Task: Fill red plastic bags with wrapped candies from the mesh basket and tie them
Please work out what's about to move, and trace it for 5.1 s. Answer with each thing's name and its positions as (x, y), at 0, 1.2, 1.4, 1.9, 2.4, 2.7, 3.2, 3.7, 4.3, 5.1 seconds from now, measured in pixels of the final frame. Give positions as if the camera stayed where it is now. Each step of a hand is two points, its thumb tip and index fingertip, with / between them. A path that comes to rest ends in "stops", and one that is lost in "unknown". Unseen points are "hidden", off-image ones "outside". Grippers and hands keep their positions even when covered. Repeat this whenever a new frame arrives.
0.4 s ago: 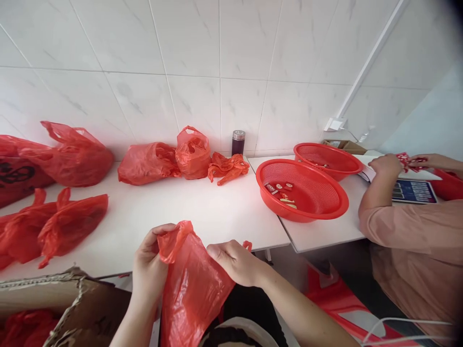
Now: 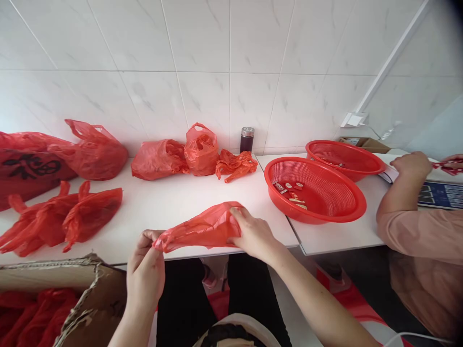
red plastic bag: (203, 229) (238, 199) (219, 208) (235, 232) (230, 226) (234, 221) (236, 215) (235, 227) (233, 220) (234, 223)
dark red GOOD candy packet: (280, 188) (280, 188) (280, 188) (280, 188) (282, 184) (232, 198) (232, 212) stops
red and gold candy packet: (298, 202) (298, 202) (298, 202) (298, 202) (298, 202) (298, 202) (298, 202) (291, 193) (237, 217) (237, 215)
small orange-red candy: (294, 195) (294, 195) (294, 195) (294, 195) (294, 195) (294, 195) (294, 195) (294, 195) (294, 195) (286, 189)
left hand: (165, 238)/(158, 242) (202, 204)/(210, 191) (182, 200)/(189, 189) (202, 210)/(205, 200) (205, 201)/(203, 193) (212, 200)/(210, 187) (209, 209)/(205, 193) (208, 228)/(208, 210) (211, 217)/(209, 198) (208, 225)/(204, 205)
right hand: (230, 238)/(228, 206) (228, 206)/(221, 205) (243, 223)/(229, 210) (276, 174)/(271, 166) (282, 181)/(279, 179) (242, 188)/(238, 186) (273, 178)/(267, 174) (287, 194)/(283, 189) (240, 213)/(235, 207) (282, 189)/(284, 188)

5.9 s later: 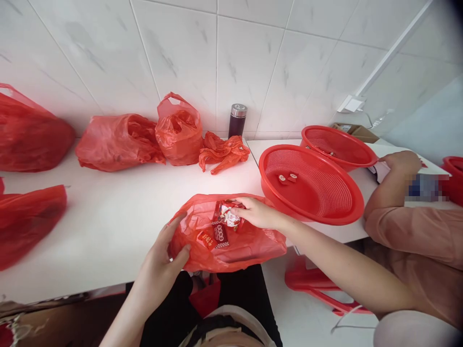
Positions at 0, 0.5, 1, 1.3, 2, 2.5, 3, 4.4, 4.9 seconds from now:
red plastic bag: (226, 234) (227, 231) (226, 234) (226, 234) (221, 232) (217, 237) (207, 239) (166, 217) (184, 227)
pair of red candies with round white logos: (287, 177) (287, 177) (284, 179) (277, 164) (218, 216) (215, 220) (215, 220) hidden hidden
left hand: (189, 244)/(186, 213) (192, 242)/(187, 212) (192, 241)/(185, 214) (192, 239)/(183, 213) (181, 241)/(174, 211) (175, 255)/(180, 212) (152, 257)/(153, 249) (79, 147)/(88, 137) unknown
right hand: (232, 208)/(225, 207) (275, 161)/(271, 153) (283, 183)/(278, 179) (276, 167)/(274, 171) (227, 210)/(218, 203) (204, 253)/(200, 248) (248, 231)/(255, 229) (267, 143)/(262, 131) (270, 201)/(265, 179)

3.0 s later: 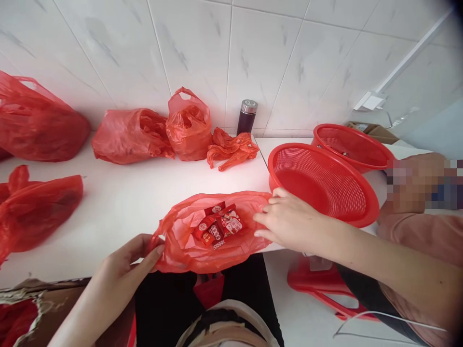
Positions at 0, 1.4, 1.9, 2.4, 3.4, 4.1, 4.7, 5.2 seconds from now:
red plastic bag: (216, 233) (183, 208) (197, 219) (205, 226) (204, 227) (207, 228) (203, 230) (205, 224)
red mesh basket: (323, 185) (323, 185) (325, 183) (315, 184) (361, 153) stops
left hand: (163, 247)/(163, 240) (103, 135)/(110, 126) unknown
right hand: (256, 228)/(264, 227) (291, 137)/(286, 124) (282, 200)/(278, 176) (298, 203)/(283, 193) (210, 185)/(195, 180) (223, 175)/(223, 175) (207, 211)/(217, 185) (218, 214)/(215, 197)

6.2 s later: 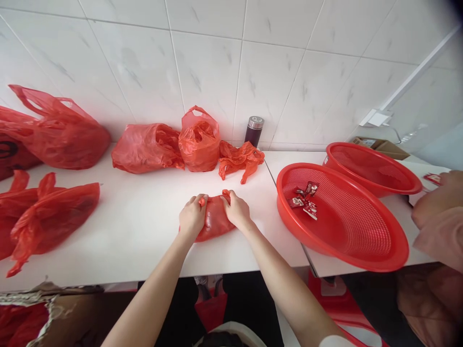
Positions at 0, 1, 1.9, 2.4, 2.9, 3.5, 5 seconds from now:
red plastic bag: (215, 219) (216, 216) (215, 217) (212, 222) (211, 202) (210, 202) (85, 217)
left hand: (205, 196)/(209, 200) (203, 195)/(204, 198) (205, 192)/(205, 199) (212, 199)/(210, 195) (181, 180)/(186, 193) (208, 185)/(209, 184) (218, 201)/(222, 198)
right hand: (223, 197)/(225, 197) (222, 192)/(224, 195) (221, 193)/(224, 197) (219, 193)/(223, 195) (252, 173)/(249, 183) (254, 175)/(254, 175) (261, 208)/(270, 209)

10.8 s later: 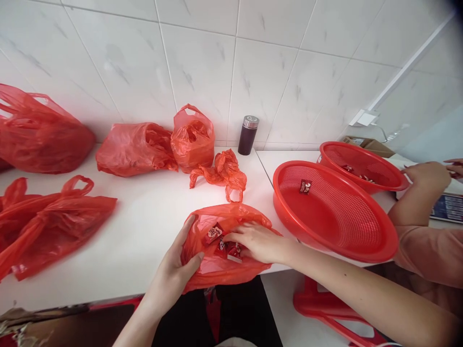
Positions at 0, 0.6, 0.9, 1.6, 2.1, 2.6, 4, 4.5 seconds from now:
red plastic bag: (228, 246) (239, 234) (240, 235) (237, 236) (234, 243) (230, 247) (225, 242) (222, 225)
small dark wrapped candy: (224, 246) (228, 236) (228, 236) (228, 236) (228, 236) (228, 236) (228, 236) hidden
dark red candy packet: (305, 186) hidden hidden (292, 187) (221, 257) (221, 257) (221, 257) hidden
small orange-red candy: (243, 209) (243, 209) (243, 209) (243, 209) (245, 211) (238, 219) (238, 219) hidden
left hand: (202, 247)/(194, 215) (208, 235)/(198, 203) (211, 237)/(201, 205) (203, 239)/(193, 208) (205, 240)/(193, 208) (202, 251)/(193, 218) (187, 259)/(173, 231) (131, 200)/(140, 190)
right hand: (241, 249)/(220, 240) (274, 183)/(263, 170) unknown

